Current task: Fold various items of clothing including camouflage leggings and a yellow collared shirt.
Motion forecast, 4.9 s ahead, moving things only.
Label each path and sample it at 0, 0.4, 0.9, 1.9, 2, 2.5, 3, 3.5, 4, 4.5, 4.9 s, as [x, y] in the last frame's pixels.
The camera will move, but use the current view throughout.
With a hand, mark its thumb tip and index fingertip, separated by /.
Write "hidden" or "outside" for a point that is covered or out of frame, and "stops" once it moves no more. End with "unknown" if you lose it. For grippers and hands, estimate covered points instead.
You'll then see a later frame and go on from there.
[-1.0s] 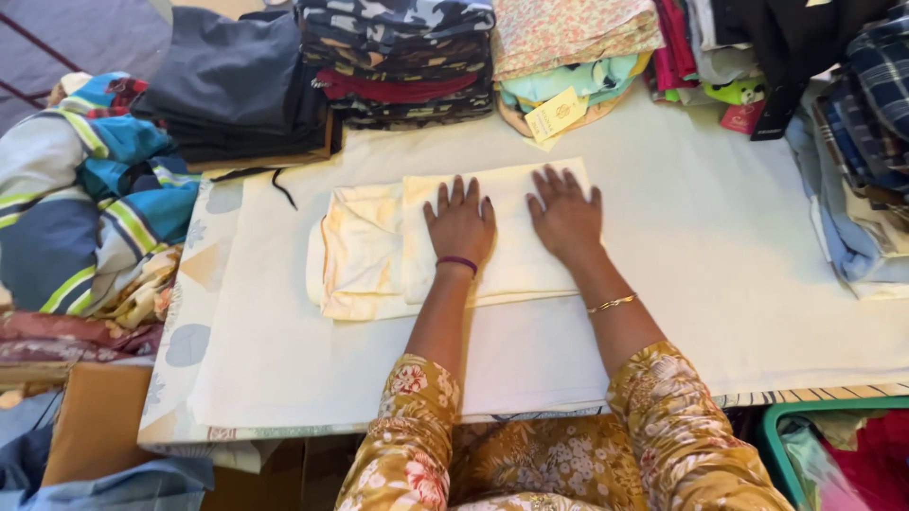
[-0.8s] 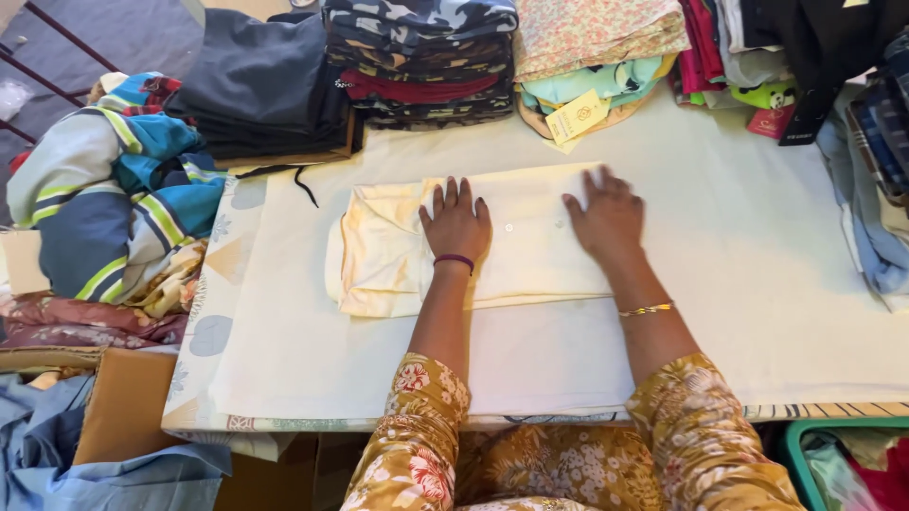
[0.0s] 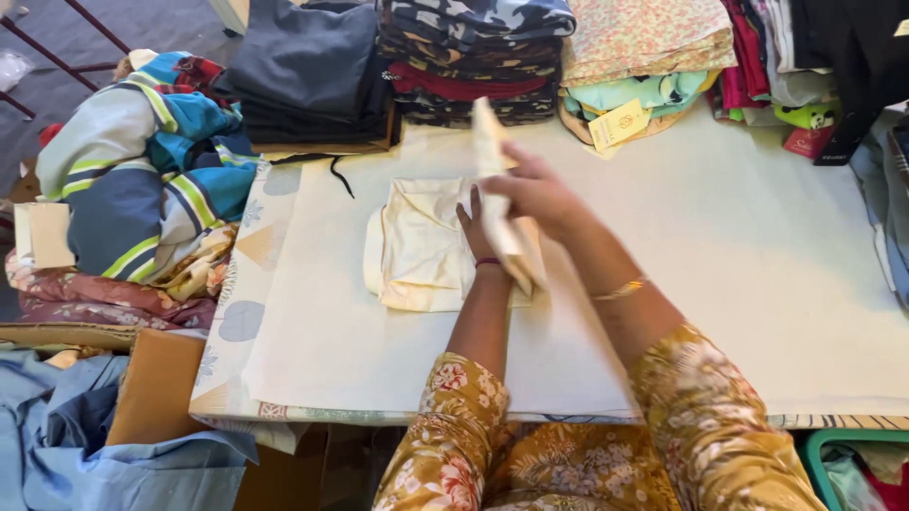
pale yellow collared shirt: [457, 234] [451, 244] [446, 236] [447, 235] [447, 235] [447, 235] [434, 234] [461, 231] [575, 260] [571, 240] [579, 235]
left hand: [489, 210]/[480, 185] [455, 224]/[453, 198] [414, 220]/[409, 198] [436, 200]/[428, 181] [437, 199]/[426, 181] [443, 199]/[414, 176] [465, 244]/[453, 203] [471, 278]/[489, 233] [531, 228]/[540, 227] [535, 227]/[503, 169] [530, 235]/[513, 186]
right hand: [487, 186]/[494, 150] [503, 222]/[491, 190] [455, 250]/[461, 209] [451, 207]/[449, 183] [453, 200]/[453, 175] [505, 227]/[524, 193] [491, 270]/[508, 217] [540, 244]/[547, 183] [660, 229]/[643, 195] [612, 231]/[654, 157] [632, 238]/[663, 175]

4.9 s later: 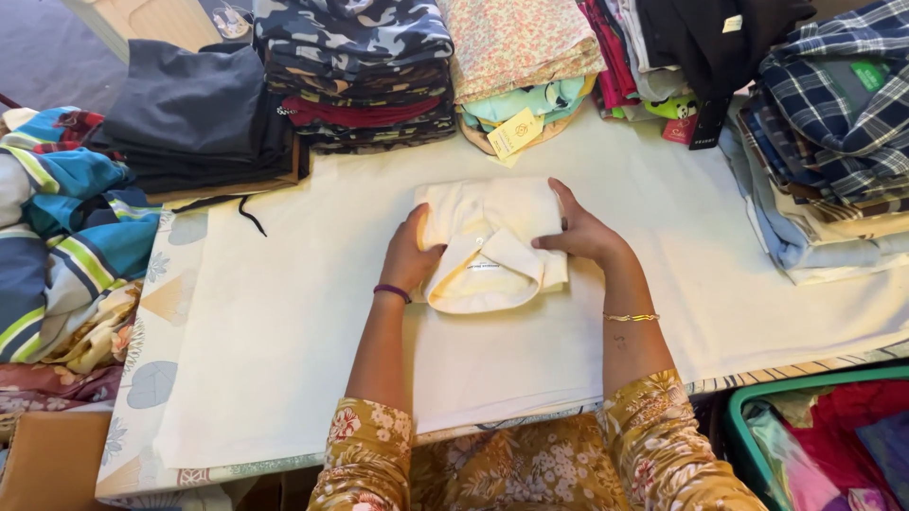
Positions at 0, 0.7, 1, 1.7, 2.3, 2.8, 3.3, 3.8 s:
pale yellow collared shirt: [490, 244] [488, 247] [488, 247] [478, 241] [482, 237] [469, 242] [772, 69] [907, 55]
left hand: [444, 251]/[421, 206] [482, 216]/[471, 181] [479, 214]/[460, 185] [436, 231]/[414, 219] [446, 240]/[450, 208] [410, 238]/[412, 201] [428, 228]/[423, 207] [422, 226]/[427, 216]
right hand: [533, 241]/[554, 179] [480, 212]/[482, 181] [498, 206]/[512, 177] [518, 219]/[549, 198] [519, 218]/[532, 190] [522, 252]/[502, 225] [793, 110]/[806, 69] outside

